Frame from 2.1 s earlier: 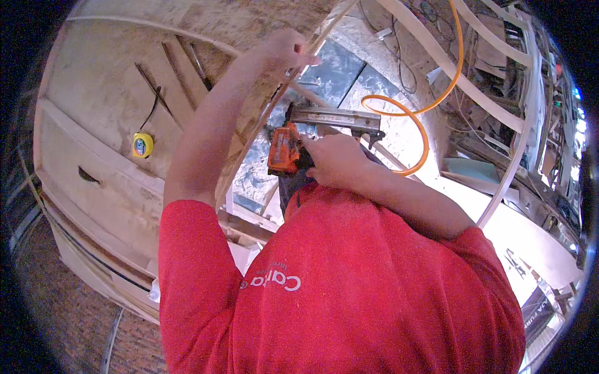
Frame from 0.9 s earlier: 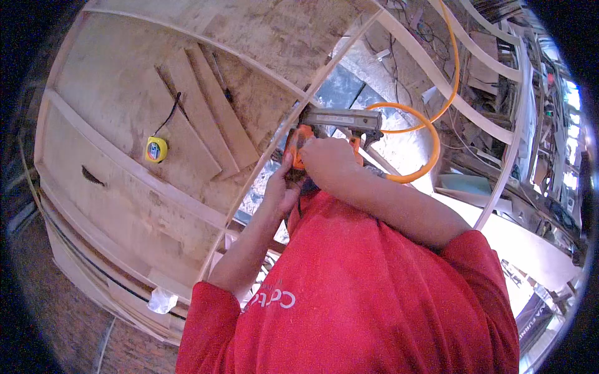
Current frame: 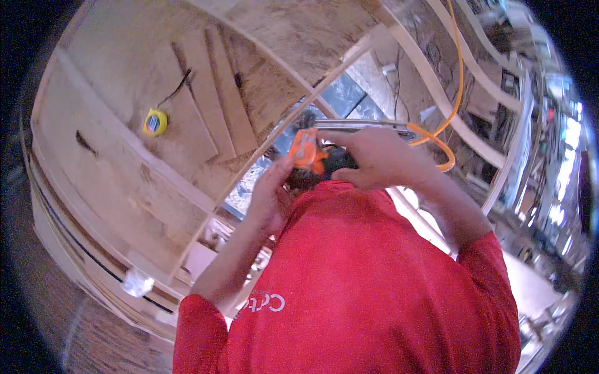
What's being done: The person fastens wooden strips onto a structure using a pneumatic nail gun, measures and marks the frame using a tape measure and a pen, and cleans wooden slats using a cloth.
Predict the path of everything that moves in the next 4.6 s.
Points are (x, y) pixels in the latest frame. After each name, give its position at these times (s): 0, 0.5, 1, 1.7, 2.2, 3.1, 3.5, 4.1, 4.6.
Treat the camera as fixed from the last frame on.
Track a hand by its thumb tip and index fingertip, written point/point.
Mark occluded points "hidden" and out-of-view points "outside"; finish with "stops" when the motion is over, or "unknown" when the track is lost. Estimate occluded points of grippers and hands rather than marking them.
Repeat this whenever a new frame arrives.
orange pneumatic nail gun: (328, 150) (268, 78) (262, 106) (256, 105) (270, 95) (259, 102) (253, 106) (420, 103) (416, 116)
left hand: (285, 159)/(297, 153) (227, 220)/(209, 218) (248, 246)/(232, 247) (257, 239)/(241, 238) (264, 236)/(246, 235) (255, 234)/(237, 233) (243, 235)/(223, 236) (279, 154)/(266, 145) (294, 124)/(288, 118)
right hand: (340, 168)/(321, 132) (258, 98)/(276, 71) (261, 121)/(271, 96) (254, 121)/(263, 96) (266, 114)/(279, 91) (258, 120)/(265, 94) (262, 122)/(275, 107) (422, 123)/(420, 94) (421, 133)/(419, 109)

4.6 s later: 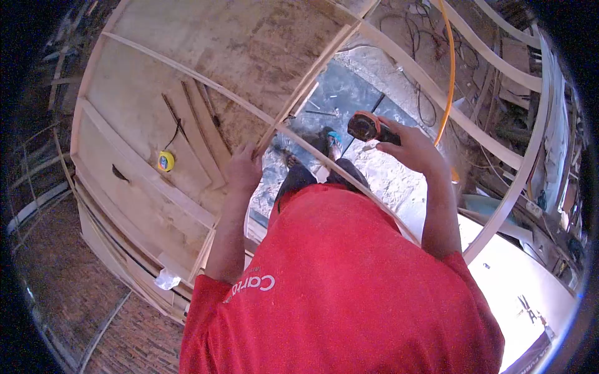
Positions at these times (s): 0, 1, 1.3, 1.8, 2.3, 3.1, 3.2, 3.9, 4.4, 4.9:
orange pneumatic nail gun: (374, 129) (356, 135) (360, 125) (358, 123) (354, 129) (256, 78) (238, 71) (276, 60) stops
crumpled white cloth-like bag: (168, 279) (168, 279) (168, 279) (168, 279) (171, 284) (159, 292) (155, 296) (157, 199) (201, 139) (312, 133)
left hand: (260, 156)/(255, 151) (204, 157)/(189, 160) (204, 154)/(175, 166) (167, 190)/(161, 194) (172, 284)/(169, 286) (161, 301)/(158, 303) (157, 304)/(153, 306) (146, 215)/(137, 214) (198, 175)/(190, 162) (185, 142)/(173, 151)
right hand: (382, 148)/(381, 118) (357, 155)/(353, 126) (359, 152)/(355, 127) (352, 150)/(350, 127) (343, 162)/(342, 139) (255, 114)/(250, 91) (242, 94)/(239, 76) (223, 158)/(224, 147) (198, 149)/(197, 132) (310, 118)/(306, 111)

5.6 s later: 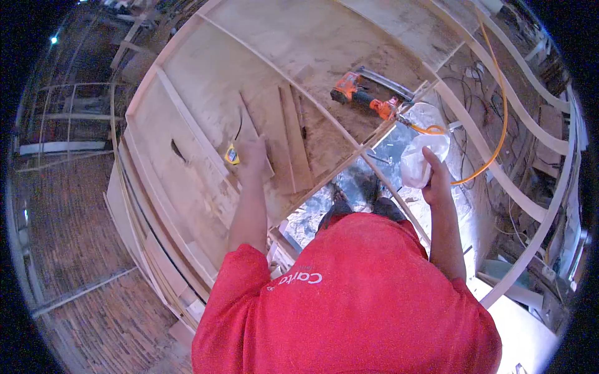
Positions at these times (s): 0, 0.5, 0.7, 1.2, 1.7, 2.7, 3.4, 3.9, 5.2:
crumpled white cloth-like bag: (423, 154) (462, 163) (479, 175) (483, 180) (451, 168) (408, 164) (472, 157) (492, 183) (458, 186)
bundle of plywood slats: (293, 138) (296, 140) (290, 134) (272, 143) (276, 174) (317, 141) (295, 151) (314, 153) (343, 176)
single thin plywood slat: (255, 134) (265, 131) (272, 130) stops
left hand: (267, 136)/(257, 138) (306, 128)/(283, 128) (292, 132)/(274, 130) (267, 129)/(266, 127) (269, 143)/(281, 141) (325, 143)/(333, 134) (299, 146)/(306, 144) (322, 153)/(322, 145) (340, 205)/(341, 163)
right hand: (426, 151)/(421, 144) (433, 150)/(431, 147) (441, 153)/(438, 147) (457, 151)/(441, 146) (422, 146)/(420, 141) (348, 114)/(354, 107) (495, 139)/(482, 130) (506, 180)/(500, 164) (429, 163)/(421, 157)

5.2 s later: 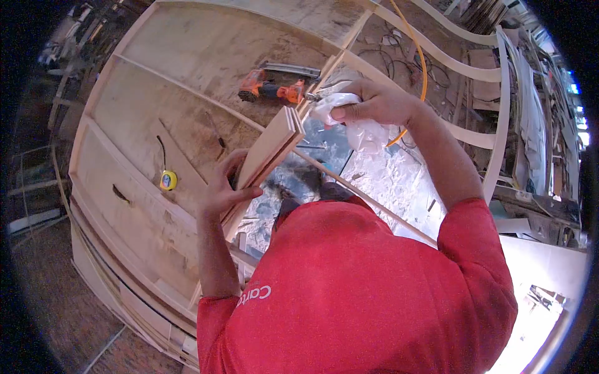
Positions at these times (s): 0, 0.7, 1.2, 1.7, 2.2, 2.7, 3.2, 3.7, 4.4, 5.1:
crumpled white cloth-like bag: (351, 119) (343, 125) (339, 115) (344, 126) (343, 125) (345, 123) (331, 121) (283, 173) (296, 167) (297, 166)
bundle of plywood slats: (260, 166) (263, 163) (269, 165) (268, 163) (271, 166) (278, 169) (179, 174) (201, 166) (206, 161) (209, 156)
left hand: (263, 194)/(254, 154) (265, 198)/(253, 156) (268, 203)/(257, 159) (268, 202)/(253, 158) (270, 203)/(256, 161) (276, 208)/(263, 165) (151, 160)/(164, 155) (158, 166)/(176, 162) (162, 160)/(180, 156) (163, 155)/(181, 149)
right hand: (333, 120)/(328, 120) (322, 129)/(320, 127) (317, 114)/(318, 115) (327, 136)/(329, 136) (324, 133)/(322, 134) (323, 131)/(321, 130) (311, 117)/(312, 114) (269, 173)/(270, 169) (279, 167)/(280, 163) (280, 166)/(281, 166)

